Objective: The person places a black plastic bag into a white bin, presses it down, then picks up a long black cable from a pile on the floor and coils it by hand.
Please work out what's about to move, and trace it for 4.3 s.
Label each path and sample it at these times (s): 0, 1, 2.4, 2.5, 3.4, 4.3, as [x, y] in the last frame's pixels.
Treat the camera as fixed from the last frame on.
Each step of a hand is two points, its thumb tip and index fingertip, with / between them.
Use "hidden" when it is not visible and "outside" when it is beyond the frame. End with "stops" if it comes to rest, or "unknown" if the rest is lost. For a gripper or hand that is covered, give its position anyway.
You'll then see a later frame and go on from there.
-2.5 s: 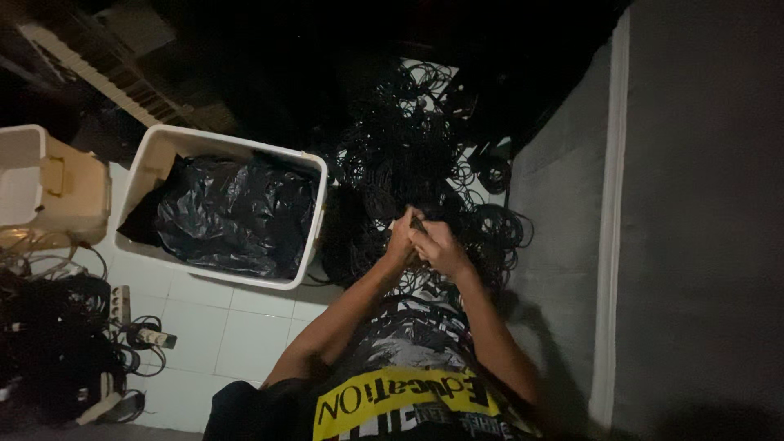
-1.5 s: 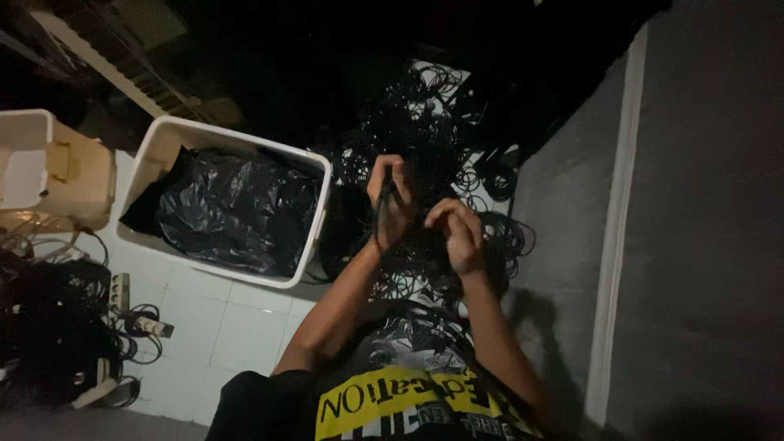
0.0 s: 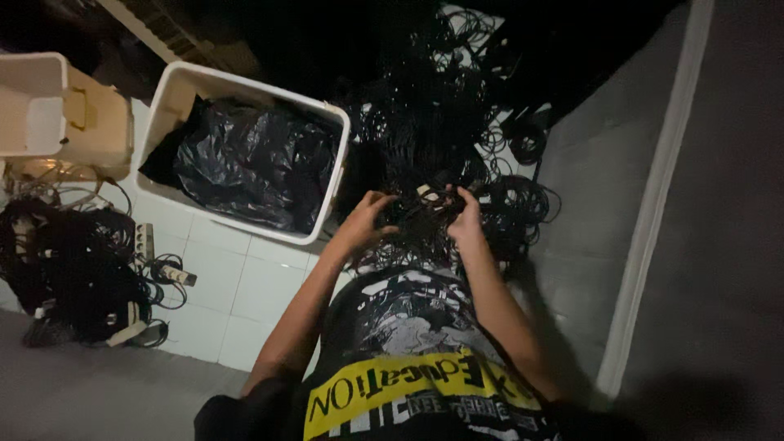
long black coiled cable with metal connectors: [423, 218] [422, 209] [432, 165] [429, 170] [416, 189] [423, 189]
left hand: [396, 229]/[394, 198] [408, 224]/[406, 173] [409, 187]/[385, 176] [411, 183]/[379, 170] [408, 213]/[416, 202] [427, 230]/[430, 198]
right hand: [460, 185]/[450, 188] [425, 226]/[429, 238] [454, 188]/[449, 190] [447, 193]/[442, 194] [422, 218]/[421, 218] [418, 218]/[419, 205]

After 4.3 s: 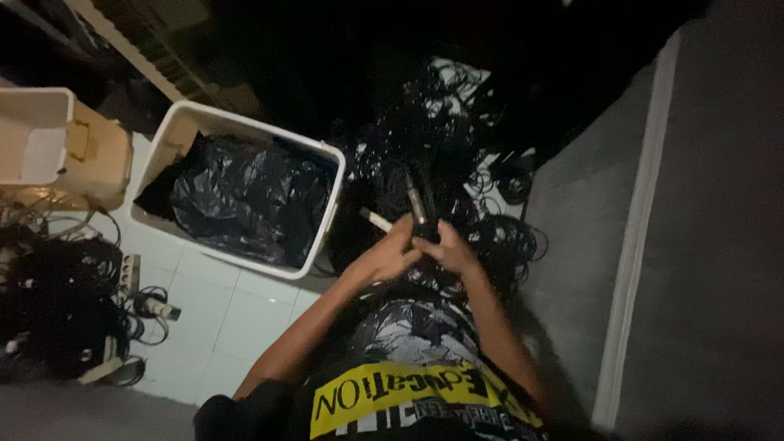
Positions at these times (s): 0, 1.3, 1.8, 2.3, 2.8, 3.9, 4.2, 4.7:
long black coiled cable with metal connectors: [419, 214] [418, 174] [426, 155] [409, 167] [404, 167] [426, 228] [436, 231] [437, 219]
left hand: [422, 252]/[425, 223] [395, 192]/[396, 178] [376, 158]/[376, 143] [376, 188]/[376, 172] [397, 180]/[378, 159] [416, 237]/[434, 199] [421, 236]/[417, 217] [417, 225]/[429, 183]
right hand: [414, 242]/[415, 230] [457, 233]/[442, 216] [462, 198]/[462, 186] [432, 221]/[421, 193] [409, 227]/[406, 198] [436, 248]/[443, 246] [447, 255]/[451, 241] [446, 240]/[451, 230]

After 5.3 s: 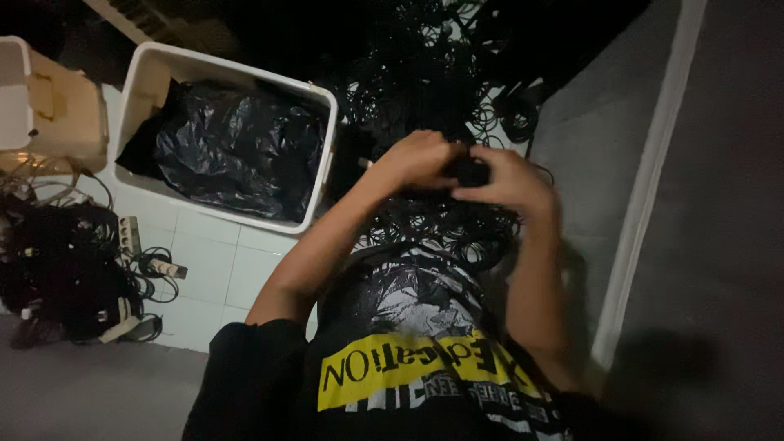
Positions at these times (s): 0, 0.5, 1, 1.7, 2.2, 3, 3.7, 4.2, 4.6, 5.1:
long black coiled cable with metal connectors: [456, 174] [450, 167] [454, 162] [447, 156] [446, 170] [502, 168] [466, 162] [467, 170] [461, 166] [455, 172]
left hand: [453, 183]/[455, 159] [425, 178]/[437, 141] [422, 157]/[424, 142] [440, 163]/[441, 142] [425, 182]/[436, 159] [495, 182]/[507, 150] [442, 171]/[448, 157] [465, 178]/[469, 159] [440, 190]/[466, 134] [425, 168]/[430, 129]
right hand: [464, 198]/[469, 161] [465, 179]/[468, 167] [474, 198]/[481, 175] [450, 175]/[459, 152] [454, 188]/[459, 174] [504, 193]/[520, 164] [485, 173]/[487, 149] [471, 186]/[481, 163] [468, 179]/[476, 166] [480, 184]/[486, 173]

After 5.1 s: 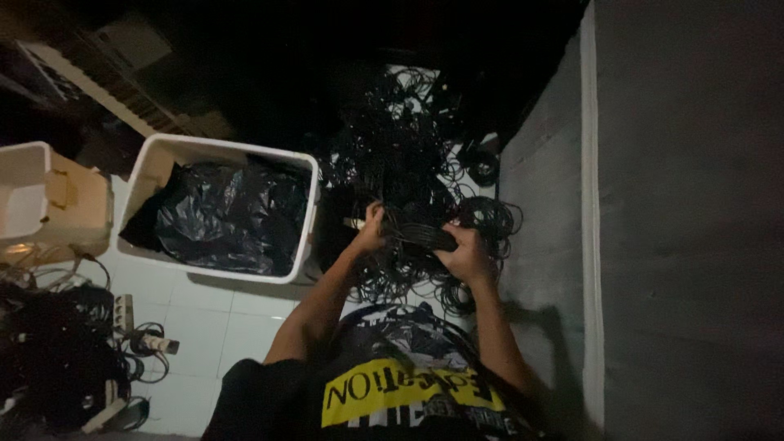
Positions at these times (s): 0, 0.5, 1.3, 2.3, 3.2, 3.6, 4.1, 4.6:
long black coiled cable with metal connectors: [414, 235] [424, 242] [453, 260] [383, 238] [393, 250] [402, 260] [395, 268] [384, 271]
left hand: [391, 233]/[390, 199] [405, 224]/[408, 213] [433, 255]/[438, 245] [365, 208]/[375, 208] [380, 235]/[370, 218] [413, 234]/[421, 231] [386, 237]/[403, 245] [372, 232]/[387, 242]
right hand: [433, 246]/[437, 236] [440, 249]/[446, 244] [453, 247]/[450, 240] [400, 221]/[390, 226] [414, 261]/[415, 257] [418, 274]/[431, 277] [419, 282]/[427, 285] [421, 263]/[432, 263]

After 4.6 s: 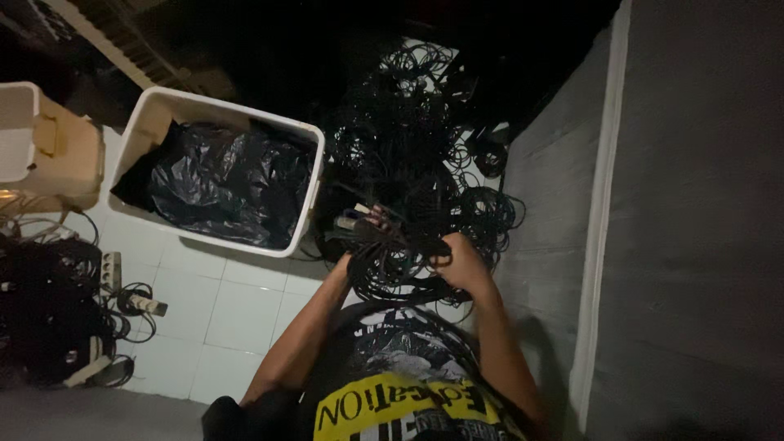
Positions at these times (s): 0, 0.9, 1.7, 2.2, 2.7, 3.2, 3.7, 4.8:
long black coiled cable with metal connectors: [394, 257] [389, 229] [394, 244] [403, 233] [400, 245] [399, 248] [392, 245] [397, 240]
left hand: [383, 215]/[398, 226] [389, 214]/[400, 232] [367, 216]/[376, 236] [417, 210]/[413, 233] [414, 202]/[416, 227] [406, 177]/[416, 207] [405, 169]/[411, 199] [396, 250]/[399, 246]
right hand: [435, 253]/[445, 254] [419, 245]/[426, 244] [424, 239]/[433, 243] [435, 245]/[436, 246] [444, 264]/[448, 264] [450, 260]/[460, 258] [450, 242]/[456, 245] [451, 234]/[447, 227]

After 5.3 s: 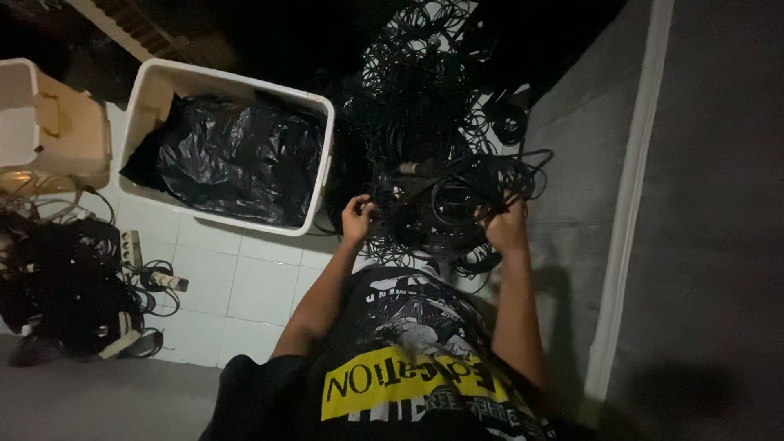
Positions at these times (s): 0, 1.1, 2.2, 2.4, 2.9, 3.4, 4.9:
long black coiled cable with metal connectors: [451, 200] [454, 201] [424, 204] [421, 202] [415, 207] [412, 207] [436, 214]
left hand: [373, 201]/[370, 195] [433, 216]/[438, 197] [367, 129]/[369, 137] [393, 108]/[398, 138] [387, 87]/[396, 135] [355, 109]/[370, 118] [410, 159]/[405, 179]
right hand: [484, 205]/[485, 196] [524, 190]/[522, 181] [486, 229]/[464, 204] [445, 215]/[444, 185] [431, 204]/[428, 200] [463, 184]/[446, 179] [452, 220]/[457, 189]

